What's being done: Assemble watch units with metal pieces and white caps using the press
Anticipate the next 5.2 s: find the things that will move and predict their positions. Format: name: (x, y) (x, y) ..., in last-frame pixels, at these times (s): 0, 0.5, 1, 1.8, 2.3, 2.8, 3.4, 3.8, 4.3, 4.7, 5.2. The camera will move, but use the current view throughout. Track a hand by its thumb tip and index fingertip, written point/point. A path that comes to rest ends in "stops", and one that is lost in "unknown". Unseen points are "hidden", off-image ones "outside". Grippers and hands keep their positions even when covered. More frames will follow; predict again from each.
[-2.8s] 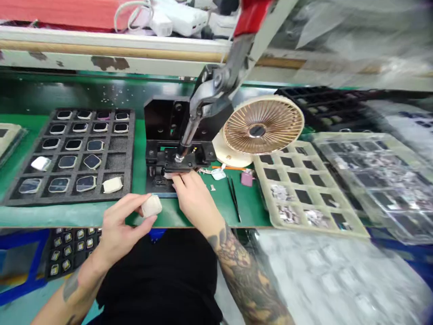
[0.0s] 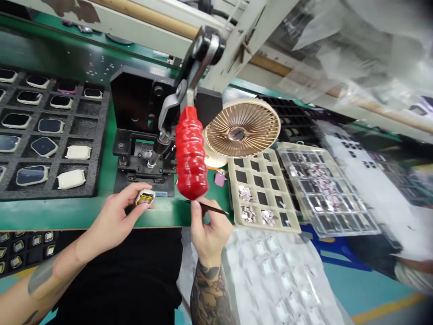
black tweezers: (210, 209) (180, 217) (175, 211) (181, 207) (355, 310) (237, 223) (198, 199) stops
white watch unit: (145, 198) (143, 196) (142, 197) (140, 194) (164, 208) (151, 199) (152, 203) (151, 201) (153, 204) (155, 208) (159, 211)
left hand: (149, 201)/(151, 187) (147, 200)/(151, 183) (147, 201)/(151, 182) (140, 197)/(146, 180) (158, 202)/(160, 187) (153, 204)/(150, 191) (155, 205)/(152, 194) (153, 207)/(150, 194) (155, 208)/(152, 196) (156, 213)/(158, 203) (162, 215)/(164, 215)
right hand: (197, 202)/(194, 200) (164, 208)/(163, 203) (162, 205)/(160, 201) (170, 204)/(169, 201) (336, 300)/(315, 291) (234, 211)/(227, 201) (252, 192)/(248, 185) (249, 191)/(242, 185) (256, 191)/(247, 183) (263, 197)/(259, 196) (180, 201)/(174, 201)

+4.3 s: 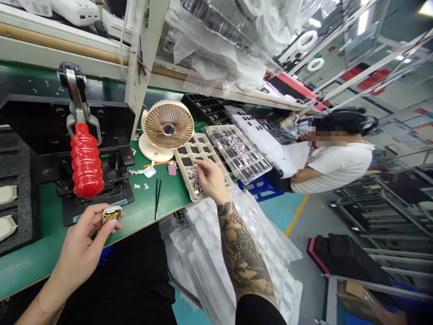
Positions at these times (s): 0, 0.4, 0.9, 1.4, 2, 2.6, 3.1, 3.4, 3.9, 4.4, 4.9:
white watch unit: (112, 215) (116, 218) (122, 219) (118, 222) (111, 220) (106, 224) (111, 216) (114, 211) (110, 210) (114, 212) (115, 214)
white cap: hidden hidden hidden hidden hidden hidden hidden (218, 213) (110, 208) (114, 209) (115, 213)
left hand: (116, 218)/(112, 208) (119, 222)/(120, 213) (125, 222)/(128, 221) (126, 223)/(123, 231) (117, 218)/(114, 231) (117, 229)/(112, 218) unknown
right hand: (198, 169)/(191, 165) (203, 172)/(201, 172) (135, 201)/(129, 203) (124, 217)/(118, 214) (122, 227)/(106, 214) (185, 218)/(183, 213) (225, 215)/(223, 204) (217, 218)/(221, 208) (120, 215)/(108, 206) (123, 212)/(116, 203) (122, 214)/(117, 211)

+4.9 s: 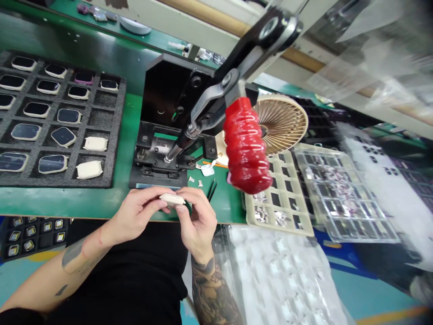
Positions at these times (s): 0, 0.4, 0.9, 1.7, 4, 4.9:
red-handled press lever: (247, 146) (247, 146) outside outside stops
black tweezers: (212, 190) (212, 190) (212, 190) (212, 190) (240, 225) (192, 195)
white watch unit: hidden hidden (162, 164) (168, 175) (102, 121) (102, 121)
white watch unit: (173, 200) (162, 187) (161, 192) (148, 183) hidden hidden
white watch unit: (109, 85) (109, 85) (109, 85) (109, 85) hidden (158, 190)
white cap: (173, 199) (162, 186) (161, 191) (148, 182) hidden hidden
left hand: (167, 201)/(177, 198) (160, 187)/(165, 174) (165, 206)/(162, 188) (146, 190)/(154, 174) unknown
right hand: (178, 203)/(176, 198) (219, 193)/(226, 167) unknown

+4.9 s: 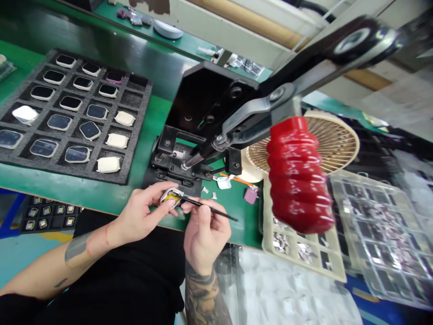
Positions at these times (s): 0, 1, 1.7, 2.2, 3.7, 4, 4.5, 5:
black tweezers: (206, 208) (224, 234) outside (235, 218) stops
white watch unit: (172, 196) (176, 196) (193, 215) (195, 219) (202, 227) stops
left hand: (173, 203)/(178, 186) (162, 186)/(171, 179) (175, 211)/(178, 191) (174, 212)/(176, 197) (183, 219)/(188, 216) (182, 221)/(185, 217) (181, 222)/(183, 216) (186, 220)/(188, 219)
right hand: (198, 207)/(197, 206) (220, 229)/(213, 225) (405, 265)/(410, 258) (282, 233)/(269, 220) (295, 220)/(289, 217) (300, 222)/(290, 219) (302, 223)/(297, 226) (267, 224)/(259, 216)

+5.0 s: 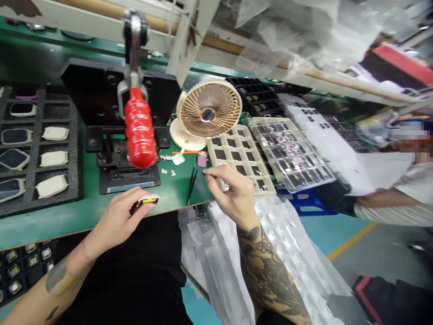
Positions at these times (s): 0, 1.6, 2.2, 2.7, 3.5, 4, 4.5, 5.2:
white watch unit: (147, 200) (139, 200) (136, 203) (141, 204) (143, 189) (142, 190) (149, 195) (145, 194)
white cap: hidden hidden hidden hidden (192, 201) (143, 188) (149, 192) (145, 191)
left hand: (151, 204)/(154, 202) (148, 201)/(140, 211) (145, 204)/(146, 207) (146, 209)/(145, 201) (146, 196)/(144, 176) (143, 197)/(146, 176) (149, 205)/(150, 185) (142, 198)/(147, 184)
right hand: (208, 177)/(201, 174) (149, 207)/(134, 195) (145, 211)/(137, 199) (265, 210)/(263, 206) (195, 211)/(197, 200) (148, 197)/(141, 185) (155, 191)/(151, 182) (154, 197)/(150, 183)

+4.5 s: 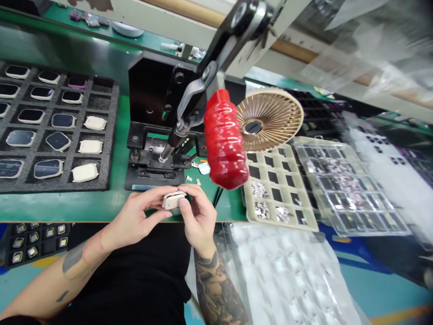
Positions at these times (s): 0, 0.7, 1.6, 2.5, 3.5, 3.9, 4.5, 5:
red-handled press lever: (225, 140) (225, 140) (225, 140) (225, 140) (225, 140) (225, 140) (229, 142) outside
white watch unit: (174, 201) (171, 199) (172, 207) (160, 197) (162, 201) (154, 210) (140, 191) (129, 196)
white cap: (174, 199) (171, 197) (172, 205) (160, 196) (162, 199) (154, 209) (140, 190) (129, 195)
left hand: (172, 212)/(177, 191) (167, 204)/(174, 189) (163, 208)/(174, 201) (157, 188)/(165, 188) (156, 205)/(162, 192) (146, 208)/(152, 205) (143, 198)/(142, 187) (131, 205)/(129, 184)
right hand: (181, 198)/(178, 188) (179, 204)/(178, 190) (179, 207)/(174, 205) (156, 203)/(166, 180) (163, 200)/(160, 192) (154, 207)/(149, 202) (190, 152)/(180, 112) (172, 183)/(160, 169)

